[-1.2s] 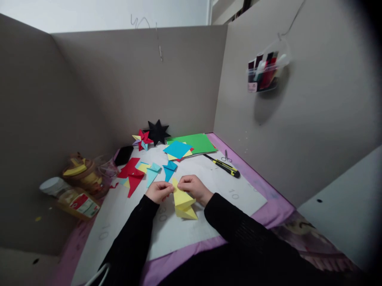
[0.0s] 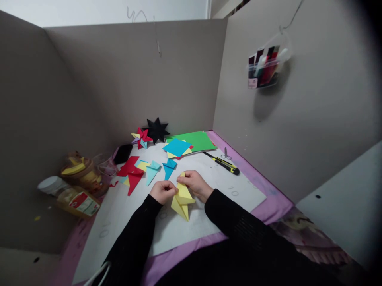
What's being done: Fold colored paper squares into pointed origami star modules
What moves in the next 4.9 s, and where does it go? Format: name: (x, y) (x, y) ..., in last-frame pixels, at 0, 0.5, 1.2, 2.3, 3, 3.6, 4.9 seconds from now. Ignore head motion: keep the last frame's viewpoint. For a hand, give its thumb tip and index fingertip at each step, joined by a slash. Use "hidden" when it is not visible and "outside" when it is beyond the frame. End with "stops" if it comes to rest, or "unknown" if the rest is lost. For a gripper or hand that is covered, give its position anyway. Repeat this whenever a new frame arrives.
yellow origami module: (182, 199) (182, 193) (180, 193) (177, 178) (173, 176) (172, 170) (153, 170)
left hand: (177, 189)/(175, 193) (175, 190)/(175, 192) (174, 188)/(173, 191) (173, 182)/(166, 179) (171, 181)/(167, 178) (173, 178)/(169, 178) (162, 176)/(156, 172)
right hand: (176, 180)/(180, 182) (177, 187)/(178, 186) (177, 182)/(179, 182) (179, 177)/(179, 174) (178, 181)/(181, 175) (173, 181)/(175, 183) (182, 173)/(186, 178)

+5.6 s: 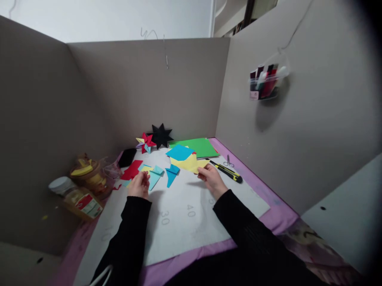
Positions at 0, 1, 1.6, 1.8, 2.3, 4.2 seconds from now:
yellow origami module: (191, 164) (187, 178) stops
red paper square: (193, 154) (193, 154) (193, 154) (191, 150) (177, 141) (138, 164)
yellow paper square: (182, 157) (182, 157) (182, 157) (179, 157) hidden (174, 160)
left hand: (145, 171)/(147, 173) (184, 195)/(186, 197) (183, 193)/(186, 195) (185, 196)/(188, 198) (184, 197)/(186, 199) (145, 179)/(144, 175)
right hand: (197, 169)/(197, 167) (189, 183)/(184, 176) (183, 163)/(183, 164) (184, 163)/(183, 164) (187, 141)/(185, 142) (191, 166)/(181, 160)

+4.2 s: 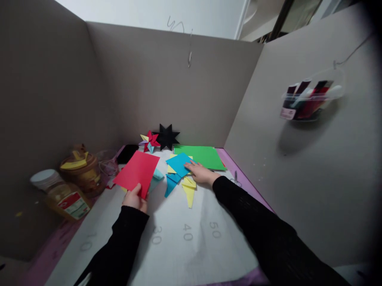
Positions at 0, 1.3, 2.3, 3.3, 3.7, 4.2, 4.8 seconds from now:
yellow origami module: (189, 188) (195, 171) (198, 169) stops
red paper square: (137, 172) (131, 171) (139, 171) (138, 171) (131, 169) (117, 167) (117, 166)
blue paper square: (180, 164) (197, 155) stops
yellow paper square: (177, 166) (194, 155) stops
blue origami module: (172, 182) (172, 182) (172, 182) (180, 166) stops
pale mint origami module: (158, 175) (158, 175) (158, 175) (158, 175) (150, 181) (160, 172) (160, 169)
red origami module: (136, 183) (136, 183) (136, 183) (136, 183) (136, 183) (136, 183) (135, 172)
left hand: (142, 184)/(142, 179) (133, 184)/(134, 178) (140, 184)/(140, 176) (140, 184)/(140, 176) (133, 184)/(135, 176) (122, 183)/(122, 177) (123, 183)/(122, 178)
right hand: (194, 176)/(184, 167) (199, 170)/(199, 170) (176, 182)/(177, 181) (187, 162)/(187, 160) (159, 184)/(154, 171) (165, 173)/(159, 163) (141, 171)/(139, 163)

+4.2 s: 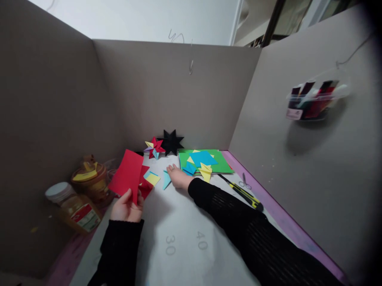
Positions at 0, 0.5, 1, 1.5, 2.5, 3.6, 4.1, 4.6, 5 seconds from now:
red paper square: (127, 176) (128, 175) (125, 175) (127, 175) (163, 180) (192, 200) (192, 206) (196, 207) (196, 207)
red origami module: (145, 187) (144, 179) (146, 176) (146, 177) hidden (156, 178) stops
left hand: (132, 191)/(132, 185) (133, 191)/(132, 186) (130, 192)/(129, 186) (133, 193)/(132, 187) (159, 192)/(158, 184) (175, 202)/(171, 190) (185, 210)/(183, 213) (186, 209)/(184, 212) (185, 209)/(181, 215)
right hand: (172, 179)/(165, 169) (149, 177)/(145, 170) (170, 173)/(165, 168) (152, 177)/(148, 168) unknown

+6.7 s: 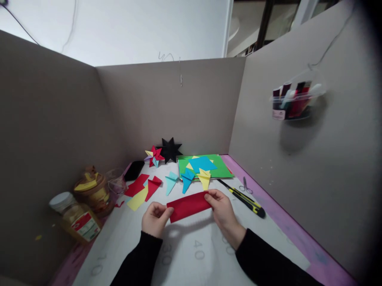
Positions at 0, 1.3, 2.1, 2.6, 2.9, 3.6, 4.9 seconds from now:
red paper square: (189, 206) (188, 208) (188, 206) (188, 207) (189, 207) (172, 219) (176, 222)
left hand: (171, 207)/(164, 212) (170, 205)/(169, 206) (170, 205)/(168, 205) (170, 205)/(168, 205) (170, 206)/(169, 205) (157, 215)/(155, 218) unknown
right hand: (205, 195)/(206, 194) (204, 196)/(205, 195) (203, 196)/(204, 192) (203, 196)/(205, 193) (203, 197)/(205, 194) (190, 211)/(188, 202) (159, 264)/(160, 238)

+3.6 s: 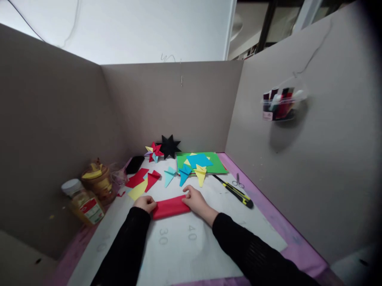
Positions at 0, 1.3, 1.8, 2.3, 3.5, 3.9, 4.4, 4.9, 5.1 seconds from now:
right hand: (186, 200)/(185, 193) (157, 242)/(158, 222) (161, 246)/(163, 218) (191, 224)/(189, 212) (191, 226)/(187, 210) (183, 228)/(179, 213) (186, 232)/(181, 216) stops

